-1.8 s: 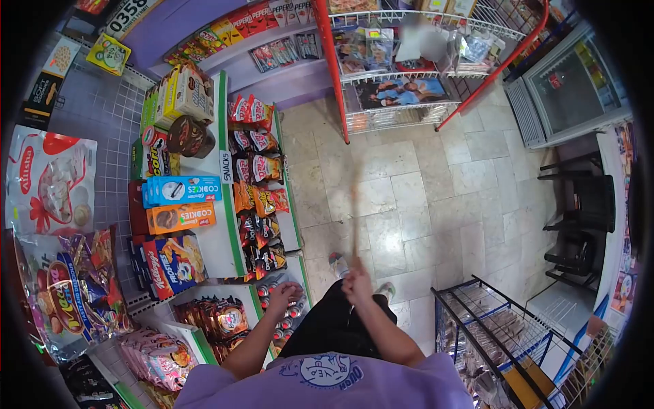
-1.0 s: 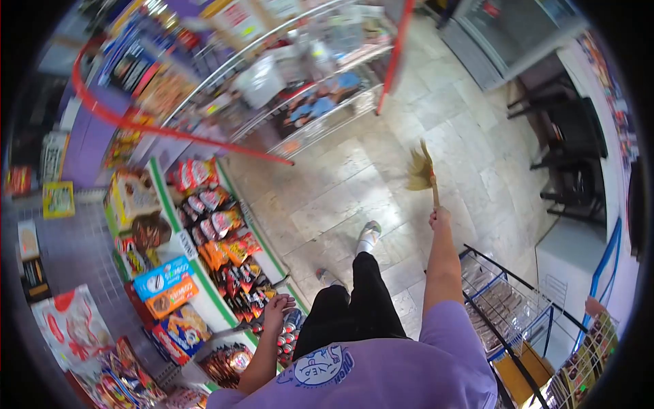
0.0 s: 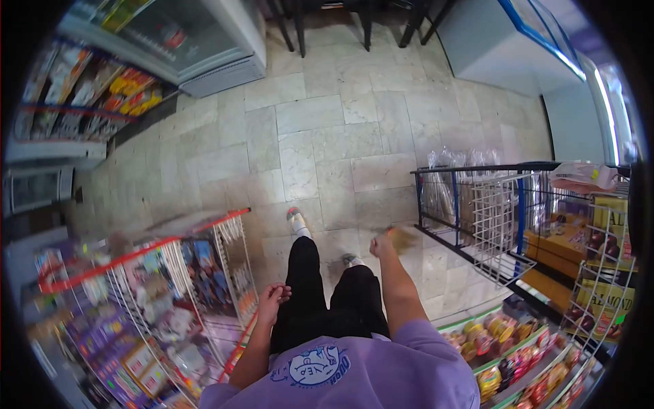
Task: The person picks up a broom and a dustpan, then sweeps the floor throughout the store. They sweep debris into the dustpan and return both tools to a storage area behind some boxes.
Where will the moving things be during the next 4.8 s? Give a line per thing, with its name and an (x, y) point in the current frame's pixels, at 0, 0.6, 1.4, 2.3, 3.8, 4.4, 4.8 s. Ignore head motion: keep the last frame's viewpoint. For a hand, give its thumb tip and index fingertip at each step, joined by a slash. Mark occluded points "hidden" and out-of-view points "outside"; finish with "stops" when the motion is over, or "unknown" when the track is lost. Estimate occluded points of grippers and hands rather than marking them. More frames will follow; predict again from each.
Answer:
straw broom with wooden handle: (396, 238) (384, 184) (406, 154) (407, 161) (359, 97) (311, 98) (362, 45)
small red piece of litter: hidden (409, 155) hidden (405, 160) (253, 133) stops
left hand: (279, 288)/(283, 286) (232, 233)/(237, 233) (230, 223)/(235, 222) (226, 225)/(231, 225) (229, 192)/(234, 190) (277, 158)/(281, 159) (286, 156)/(289, 156)
right hand: (374, 244)/(375, 246) (360, 224)/(361, 225) (387, 194)/(393, 189) (389, 191)/(393, 187) (402, 143)/(403, 136) (316, 130)/(318, 131) (410, 81)/(412, 80)

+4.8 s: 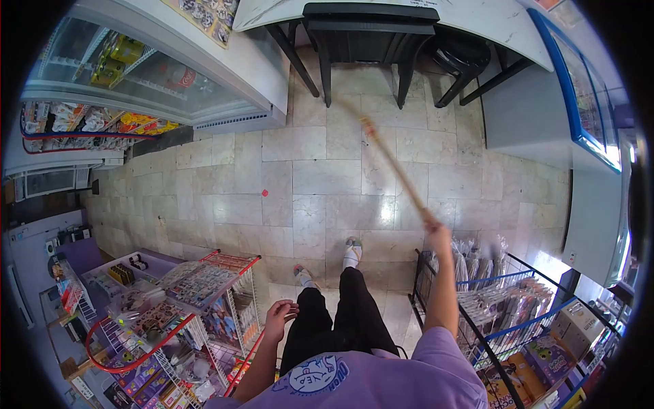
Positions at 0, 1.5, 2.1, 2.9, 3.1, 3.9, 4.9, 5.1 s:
straw broom with wooden handle: (388, 158) (292, 144) (258, 77) (218, 172) (193, 181) (208, 215) (254, 219) (202, 212)
left hand: (288, 306)/(291, 303) (236, 248)/(240, 245) (232, 241)/(237, 239) (266, 247)/(270, 244) (270, 264)/(272, 260) (299, 294)/(300, 289) (287, 213)/(289, 210) (284, 199)/(287, 197)
right hand: (427, 225)/(430, 218) (297, 178)/(301, 180) (273, 91)/(275, 87) (231, 179)/(232, 180) (208, 171)/(210, 172) (215, 205)/(215, 207) (247, 191)/(245, 189) (196, 185)/(193, 183)

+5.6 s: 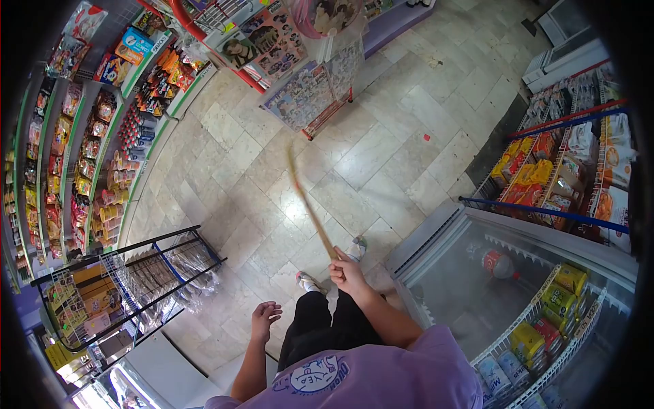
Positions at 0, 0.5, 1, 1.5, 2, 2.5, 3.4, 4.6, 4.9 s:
straw broom with wooden handle: (308, 207) (411, 180) (250, 225) (287, 177) (437, 116) (401, 147) (455, 64) (435, 27) (421, 46)
left hand: (271, 307)/(274, 304) (266, 300)/(270, 298) (224, 262)/(228, 260) (212, 257)/(216, 255) (300, 200)/(303, 200) (366, 155)/(368, 156) (389, 74)/(391, 77) (436, 53)/(435, 56) (435, 52)/(435, 56)
right hand: (334, 262)/(337, 247) (418, 201)/(417, 201) (271, 268)/(273, 256) (313, 192)/(314, 194) (441, 139)/(442, 139) (420, 185)/(418, 180) (454, 100)/(454, 95) (460, 51)/(454, 50) (438, 63)/(440, 61)

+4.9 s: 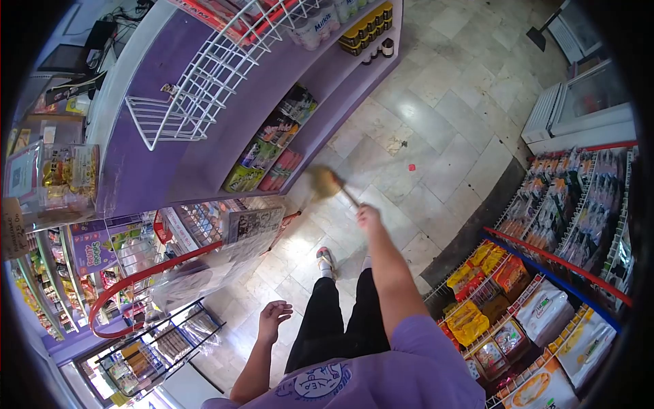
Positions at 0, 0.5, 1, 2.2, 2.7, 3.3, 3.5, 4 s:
straw broom with wooden handle: (338, 189) (426, 162) (410, 212) (424, 243) (472, 172) (469, 155) (482, 126) (315, 131)
left hand: (281, 307)/(285, 304) (295, 299)/(299, 297) (317, 273)/(321, 270) (358, 183)/(359, 185) (364, 169)/(366, 171) (388, 202)/(390, 201) (368, 211)/(371, 209) (317, 197)/(322, 195)
right hand: (359, 211)/(361, 209) (424, 205)/(425, 206) (424, 237)/(424, 238) (391, 225)/(393, 226) (442, 207)/(439, 213) (487, 180)/(486, 180) (494, 154)/(490, 154) (337, 151)/(336, 147)

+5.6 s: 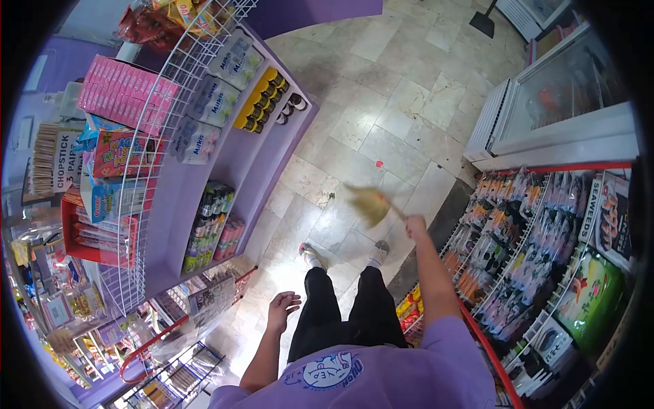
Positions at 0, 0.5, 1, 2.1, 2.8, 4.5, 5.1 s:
straw broom with wooden handle: (382, 204) (377, 172) (406, 178) (434, 189) (436, 81) (399, 48) (428, 9)
left hand: (290, 297)/(293, 294) (302, 294)/(305, 291) (306, 269)/(309, 266) (320, 151)/(323, 154) (377, 122)/(379, 123) (371, 41)/(372, 44) outside
right hand: (405, 220)/(403, 224) (388, 229)/(388, 221) (423, 203)/(421, 202) (409, 182)/(411, 187) (459, 124)/(461, 131) (421, 67)/(424, 66) (463, 29)/(456, 30)

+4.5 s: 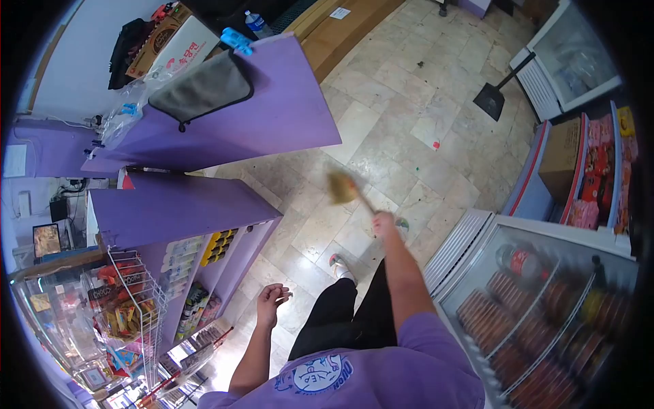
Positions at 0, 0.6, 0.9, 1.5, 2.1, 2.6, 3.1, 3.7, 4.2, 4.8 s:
straw broom with wooden handle: (356, 192) (387, 178) (389, 197) (408, 113) (383, 101) (408, 63) (240, 73) (154, 85) (133, 119) (117, 152)
purple swinging half door: (235, 115) (235, 115) (253, 125) (244, 127) (258, 184) (237, 221) (183, 182) stops
left hand: (278, 289)/(282, 285) (374, 161)/(377, 158) (358, 91)/(347, 81) (351, 88)/(316, 83) (336, 182)/(302, 195) (290, 225)/(276, 238) (243, 145)/(244, 149) (162, 86)/(164, 86) (139, 108)/(141, 109) (115, 136)/(116, 137)
right hand: (375, 220)/(378, 220) (416, 233)/(413, 219) (406, 224)/(406, 224) (424, 160)/(424, 149) (419, 117)/(422, 116) (427, 81)/(427, 79) (271, 62)/(273, 63) (175, 55)/(179, 58) (148, 84)/(151, 89) (123, 129)/(125, 127)

